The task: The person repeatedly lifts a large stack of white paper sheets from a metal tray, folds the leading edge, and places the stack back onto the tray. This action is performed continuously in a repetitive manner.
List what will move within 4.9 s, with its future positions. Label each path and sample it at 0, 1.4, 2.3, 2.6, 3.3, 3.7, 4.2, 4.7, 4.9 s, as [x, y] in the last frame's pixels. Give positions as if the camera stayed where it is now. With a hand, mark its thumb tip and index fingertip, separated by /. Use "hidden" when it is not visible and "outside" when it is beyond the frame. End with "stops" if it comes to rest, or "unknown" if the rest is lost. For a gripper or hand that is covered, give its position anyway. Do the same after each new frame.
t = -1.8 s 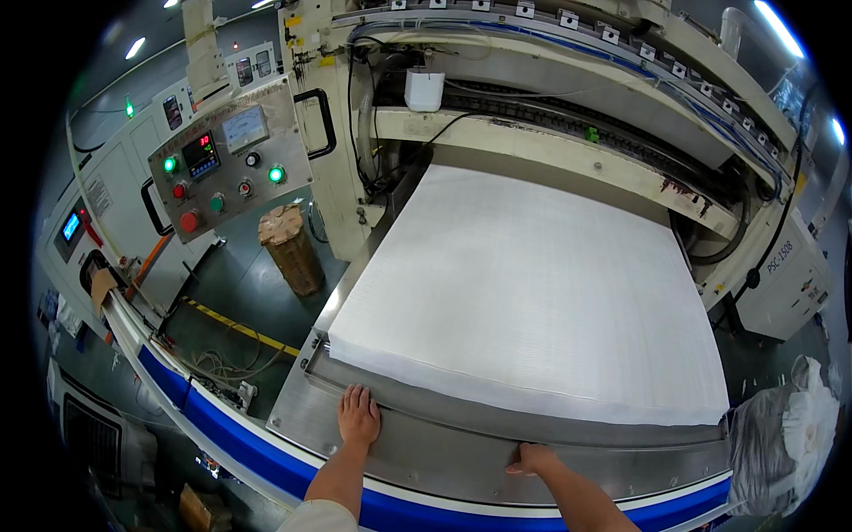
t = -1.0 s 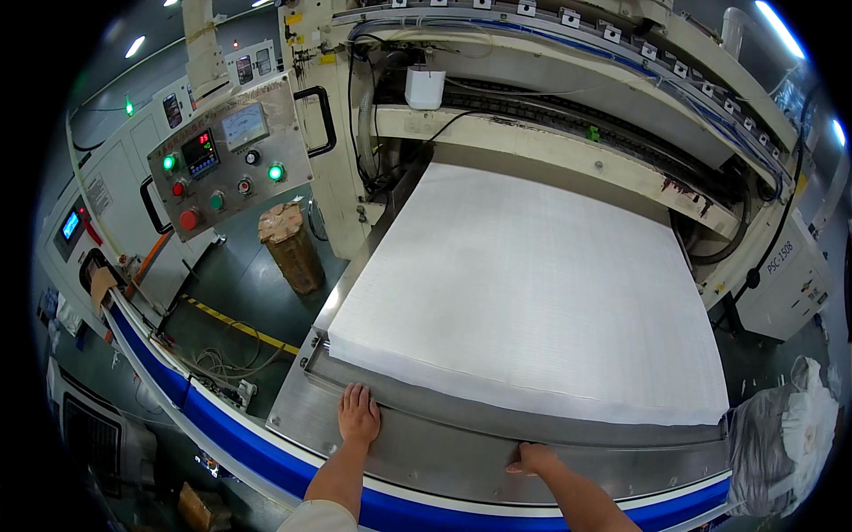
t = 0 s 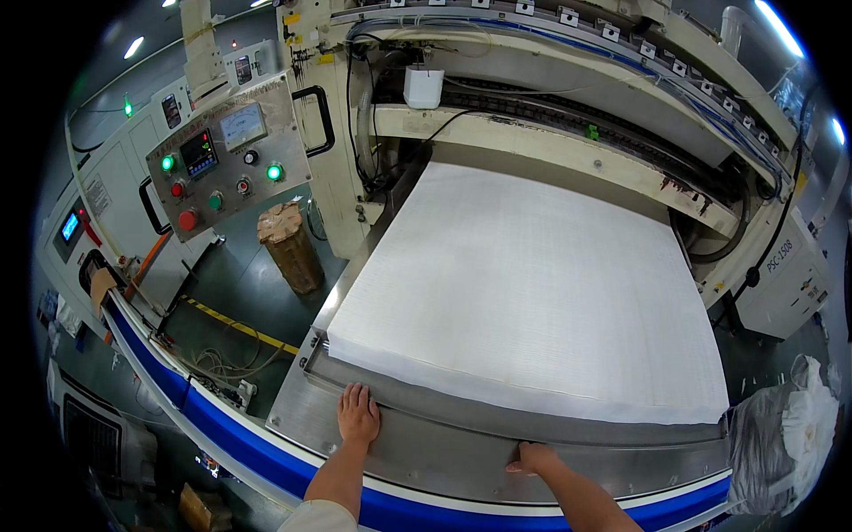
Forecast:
white pleated paper stack: [513, 394] [513, 394] [513, 394] [513, 394] [513, 394] [448, 382] [455, 396] [466, 410] [507, 423]
left hand: [372, 402]/[365, 388] [372, 402]/[365, 387] [375, 401]/[368, 386] [377, 404]/[369, 388] [376, 405]/[369, 388] [347, 352]/[343, 330] [344, 358]/[340, 347] [330, 358]/[339, 343] [321, 357]/[323, 349]
right hand: [507, 471]/[523, 455] [506, 471]/[523, 454] [484, 456]/[497, 451] [414, 373]/[420, 376] [365, 326]/[370, 328] [365, 324]/[371, 326] [365, 326]/[370, 327] [528, 384]/[536, 395] [630, 394]/[633, 412]

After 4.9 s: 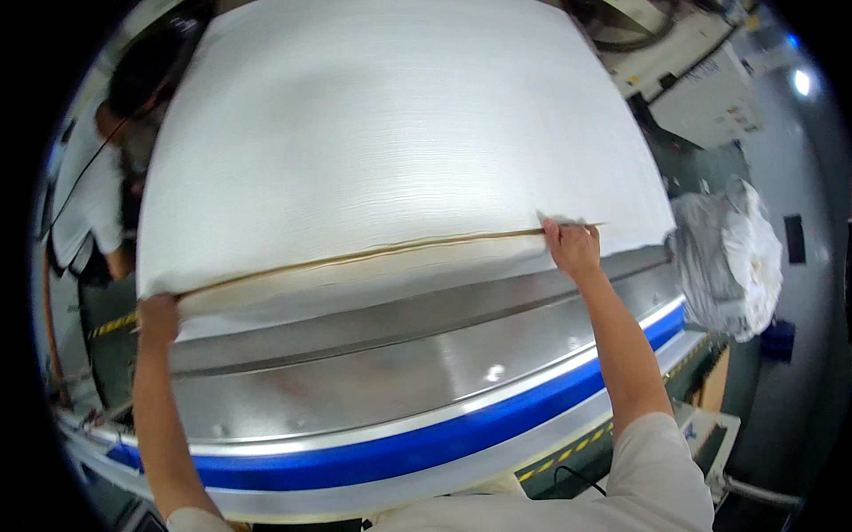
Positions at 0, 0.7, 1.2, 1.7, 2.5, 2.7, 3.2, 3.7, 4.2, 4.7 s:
white pleated paper stack: [406, 270] [439, 291] [418, 297] [452, 444] [452, 437] [425, 436] stops
white pleated paper stack: hidden hidden hidden [403, 218] [403, 218] [403, 218] [403, 218] [403, 218] [403, 218] [240, 272]
left hand: [170, 323]/[169, 310] [140, 317]/[141, 318] [114, 360]/[121, 344] [196, 483]/[196, 481] [204, 417]/[197, 409] [205, 415]/[197, 406] [209, 346]/[194, 335] [222, 338]/[207, 324] [218, 341]/[202, 326] [169, 292]/[156, 272]
right hand: [548, 224]/[557, 245] [657, 239]/[655, 234] [705, 257]/[701, 246] [688, 337]/[687, 337] [645, 376]/[638, 362] [638, 370]/[638, 363] [537, 323]/[541, 319] [187, 258]/[194, 249] [174, 255]/[182, 247] [175, 249]/[181, 242]

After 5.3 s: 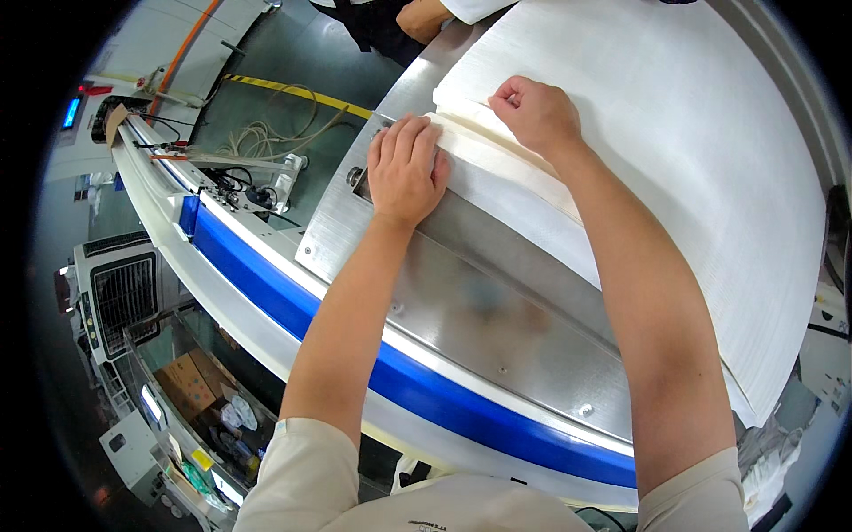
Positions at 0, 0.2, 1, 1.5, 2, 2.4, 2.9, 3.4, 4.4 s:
white pleated paper stack: [566, 226] [590, 250] [712, 337] [684, 305] [583, 235] [552, 219] [548, 213] [549, 227] [703, 347]
left hand: [439, 152]/[438, 126] [430, 158]/[437, 133] [361, 120]/[371, 115] [375, 137]/[384, 99] [405, 144]/[412, 110] [410, 147]/[417, 113] [409, 146]/[417, 110] [406, 160]/[409, 141] [332, 125]/[337, 122]
right hand: [495, 100]/[503, 102] [514, 148]/[521, 157] [748, 375]/[739, 386] [747, 391]/[747, 388] [630, 231]/[631, 220] [470, 112]/[483, 112] [470, 109]/[485, 112] [470, 119]/[480, 123] [746, 382]/[740, 391]

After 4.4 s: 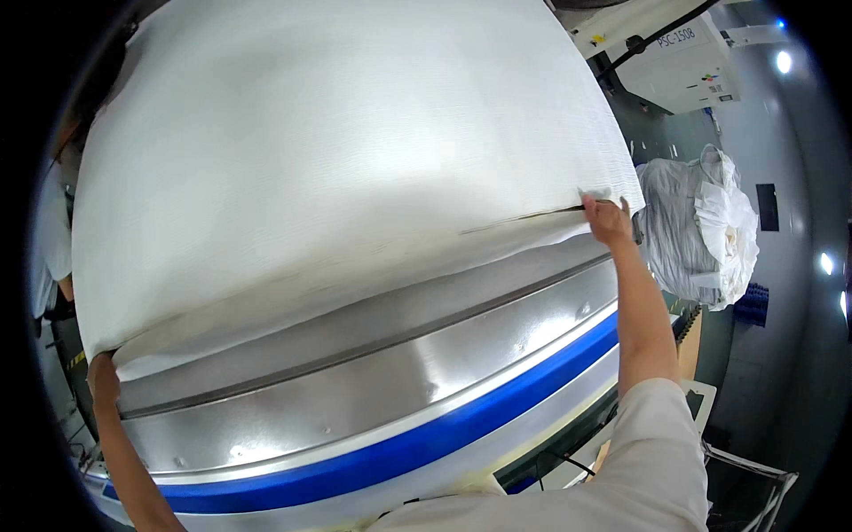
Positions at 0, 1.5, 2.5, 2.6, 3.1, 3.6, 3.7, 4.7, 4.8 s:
white pleated paper stack: [366, 279] [372, 483] [367, 497] stops
white pleated paper stack: hidden [345, 196] [345, 196] [345, 196] [345, 196] [345, 196] [345, 196] [154, 336] [155, 336]
left hand: [102, 367]/[103, 360] [192, 512]/[190, 509] [169, 463]/[164, 457] [172, 463]/[166, 455] [154, 396]/[139, 388] [112, 372]/[95, 378] [94, 356]/[83, 368] [103, 358]/[86, 343] [107, 358]/[91, 341]
right hand: [580, 198]/[588, 209] [652, 314]/[659, 315] [593, 355]/[592, 346] [579, 353]/[578, 346] [398, 339]/[399, 329] [109, 330]/[112, 324] [104, 330]/[108, 323] [101, 312]/[108, 304] [100, 312]/[107, 303]

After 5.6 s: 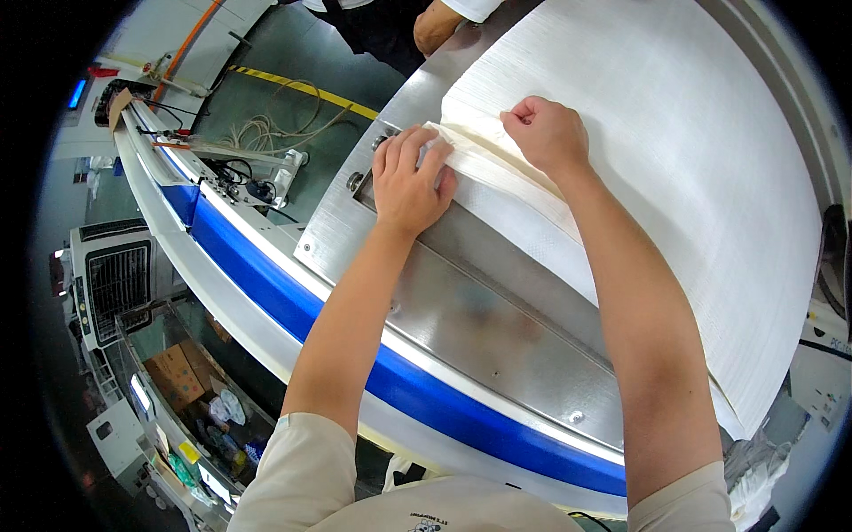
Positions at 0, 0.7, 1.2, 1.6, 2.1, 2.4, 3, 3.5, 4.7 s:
white pleated paper stack: [563, 239] [627, 304] [644, 338] [633, 337] [612, 347] [516, 438] [495, 423] [500, 416] [278, 295]
left hand: [444, 169]/[448, 148] [428, 144]/[441, 134] [371, 99]/[372, 100] [350, 96]/[364, 91] [288, 169]/[311, 161] [277, 303]/[286, 295] [285, 259]/[281, 244] [406, 298]/[400, 280] [487, 223]/[483, 194]
right hand: [507, 116]/[516, 121] [717, 360]/[707, 376] [739, 420]/[738, 423] [735, 435]/[737, 428] [731, 482]/[735, 473] [686, 505]/[687, 504] [670, 513]/[672, 512] [651, 500]/[654, 488] [535, 119]/[539, 119]

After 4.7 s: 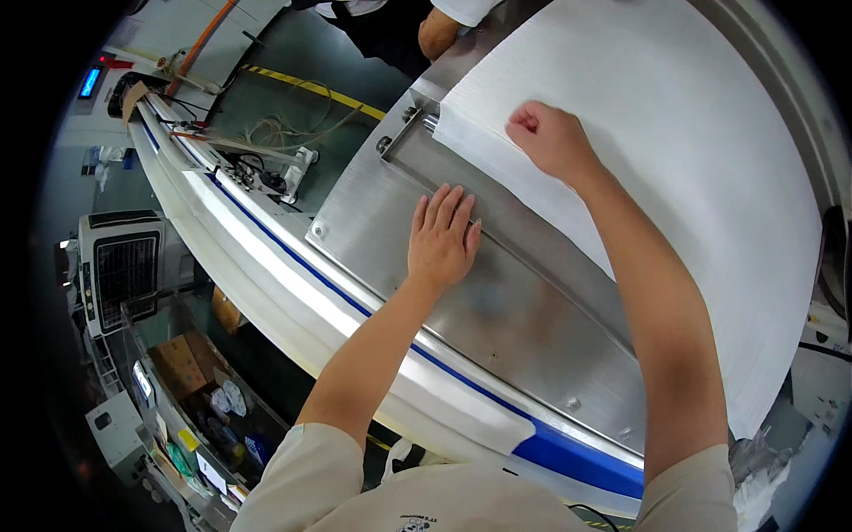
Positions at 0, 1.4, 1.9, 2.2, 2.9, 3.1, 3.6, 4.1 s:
white pleated paper stack: [582, 223] [563, 226] [573, 257] [606, 286] [631, 336] [622, 324] [647, 330] [523, 435]
left hand: [475, 225]/[471, 198] [450, 150]/[452, 129] [426, 154]/[444, 128] [416, 132]/[429, 124] [372, 111]/[376, 109] [344, 104]/[350, 100] [317, 108]/[342, 102] [278, 294]/[281, 291]
right hand: [517, 131]/[522, 130] [505, 108]/[513, 108] [586, 219]/[587, 231] [715, 347]/[708, 365] [738, 428]/[739, 424] [737, 423]/[738, 419] [749, 462]/[752, 454] [686, 498]/[685, 499]

